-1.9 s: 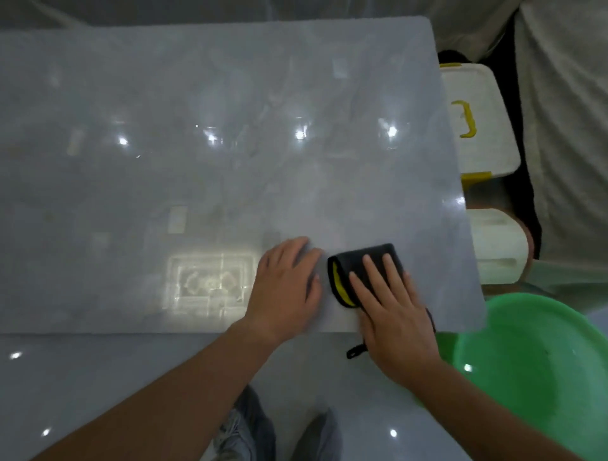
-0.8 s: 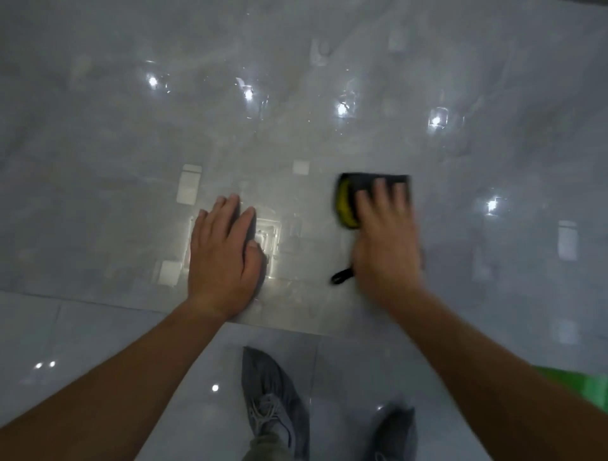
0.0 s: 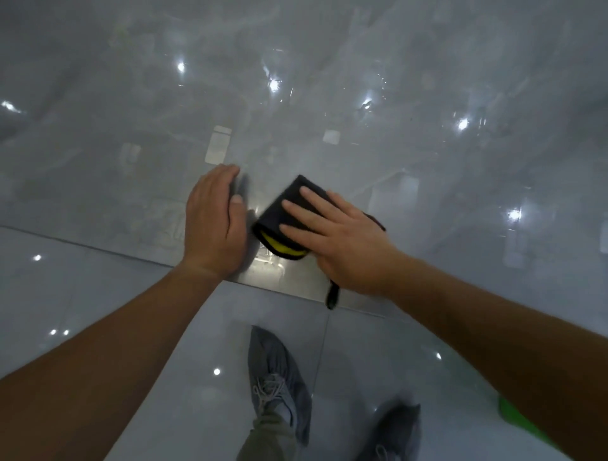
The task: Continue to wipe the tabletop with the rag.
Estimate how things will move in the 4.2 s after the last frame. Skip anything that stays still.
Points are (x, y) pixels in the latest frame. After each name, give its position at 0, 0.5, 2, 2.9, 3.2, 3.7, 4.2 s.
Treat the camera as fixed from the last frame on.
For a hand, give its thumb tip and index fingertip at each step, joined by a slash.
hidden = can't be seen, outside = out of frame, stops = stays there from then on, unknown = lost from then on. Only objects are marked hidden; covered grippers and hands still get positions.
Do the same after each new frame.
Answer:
dark gray and yellow rag: (312, 226) (298, 190) (447, 97) (318, 96) (489, 106) (406, 49) (329, 21)
left hand: (235, 195)/(236, 174) (238, 193)/(234, 170) (271, 153)/(271, 137) (272, 132)/(264, 114) (339, 106)/(327, 87) (309, 93)/(297, 73) (296, 73)/(279, 48)
right hand: (320, 252)/(288, 226) (293, 213)/(275, 181) (435, 105)/(440, 75) (318, 118)/(300, 88) (482, 121)/(472, 93) (407, 63)/(394, 41) (330, 43)/(309, 26)

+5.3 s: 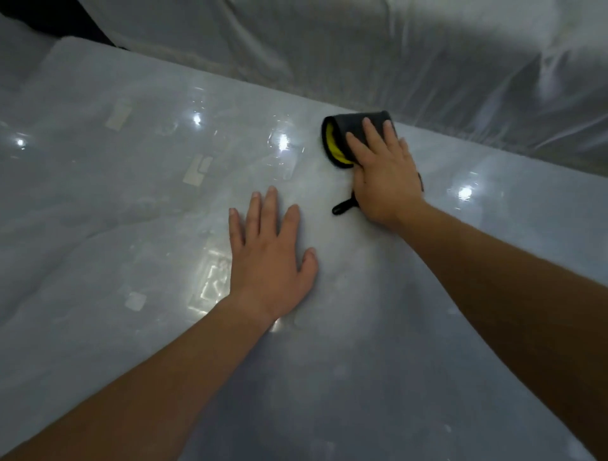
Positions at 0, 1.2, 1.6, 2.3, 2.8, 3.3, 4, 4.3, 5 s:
dark gray and yellow rag: (367, 152) (482, 258) (459, 188) (231, 125) (247, 129) (253, 177) (159, 315) (248, 253) (112, 362)
left hand: (312, 246)/(292, 203) (428, 296)/(403, 254) (311, 239)/(295, 203) (170, 199)/(173, 164) (160, 196)/(168, 164) (151, 240)/(156, 208) (88, 290)/(106, 246) (73, 306)/(89, 264) (2, 369)/(48, 312)
right hand: (360, 165)/(353, 133) (471, 285)/(455, 247) (440, 193)/(455, 164) (221, 138)/(218, 106) (230, 139)/(238, 109) (237, 196)/(240, 160) (156, 352)/(139, 313) (230, 268)/(243, 228) (95, 392)/(100, 344)

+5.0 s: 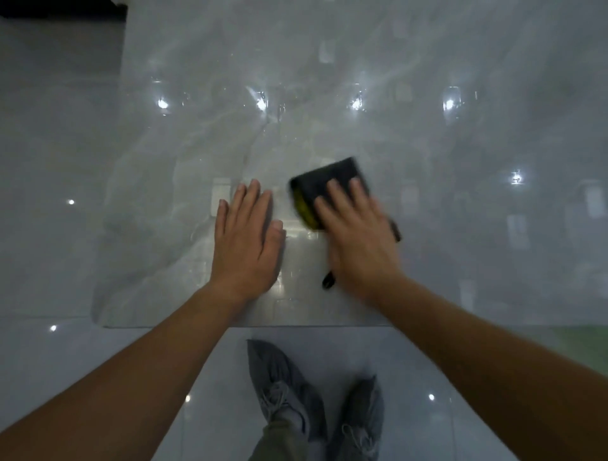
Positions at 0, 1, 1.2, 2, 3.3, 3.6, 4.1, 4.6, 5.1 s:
dark gray and yellow rag: (339, 205) (386, 268) (437, 254) (252, 225) (320, 77) (308, 44) outside outside outside
left hand: (274, 220)/(266, 188) (277, 287)/(272, 250) (278, 288)/(273, 250) (162, 234)/(163, 213) (220, 77)/(215, 53) (222, 68)/(214, 55) (226, 58)/(212, 25) (225, 53)/(211, 26) (173, 74)/(166, 47)
right hand: (332, 234)/(323, 197) (390, 294)/(379, 259) (427, 272)/(428, 236) (248, 249)/(226, 217) (325, 94)/(304, 77) (304, 70)/(289, 39) (274, 19)/outside outside outside

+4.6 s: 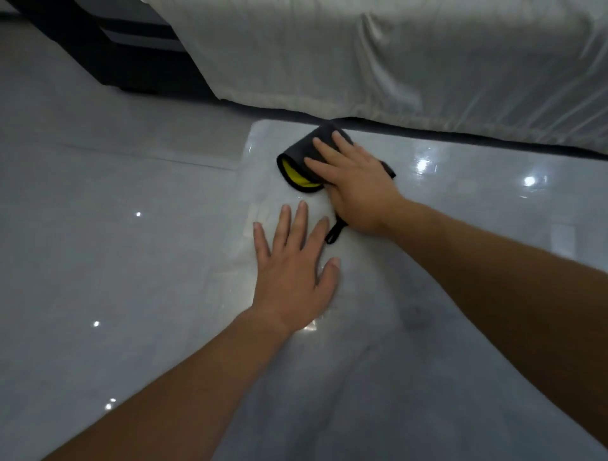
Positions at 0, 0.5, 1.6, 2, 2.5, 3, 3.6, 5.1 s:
dark gray and yellow rag: (329, 165) (286, 149) (351, 247) (356, 242) (337, 229) (334, 248) (315, 203) (417, 193)
left hand: (334, 257)/(322, 214) (271, 268)/(269, 229) (330, 211)/(313, 198) (332, 201)/(337, 201) (337, 134)/(319, 193) (317, 208)/(298, 199) (265, 217)/(262, 188) (278, 296)/(265, 253)
right hand: (327, 183)/(308, 157) (278, 164)/(268, 140) (357, 215)/(373, 191) (364, 213)/(362, 222) (353, 219)/(352, 230) (332, 203)/(337, 211) (299, 221)/(299, 187) (400, 208)/(409, 166)

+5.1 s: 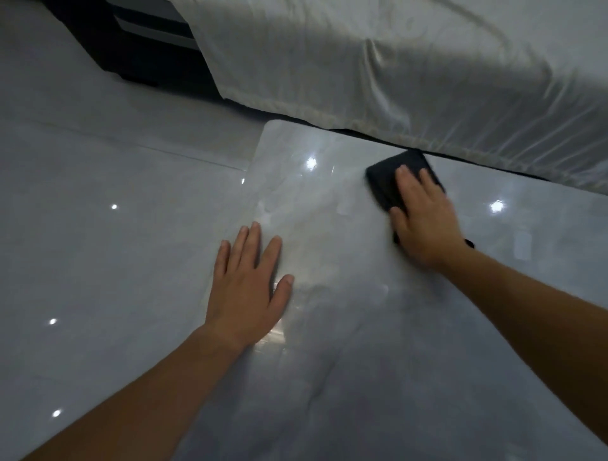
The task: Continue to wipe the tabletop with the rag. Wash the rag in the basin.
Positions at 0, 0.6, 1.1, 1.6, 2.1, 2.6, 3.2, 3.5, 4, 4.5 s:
dark gray and yellow rag: (410, 195) (291, 245) (260, 308) (235, 416) (184, 444) outside outside outside hidden outside
left hand: (285, 275)/(274, 237) (235, 343)/(214, 302) (201, 397)/(192, 352) (158, 447)/(164, 389) (118, 430)/(142, 403) outside/(149, 423) outside outside unknown
right hand: (395, 206)/(405, 171) (289, 274)/(276, 242) (266, 339)/(243, 300) outside/(207, 425) outside/(152, 438) outside outside outside unknown

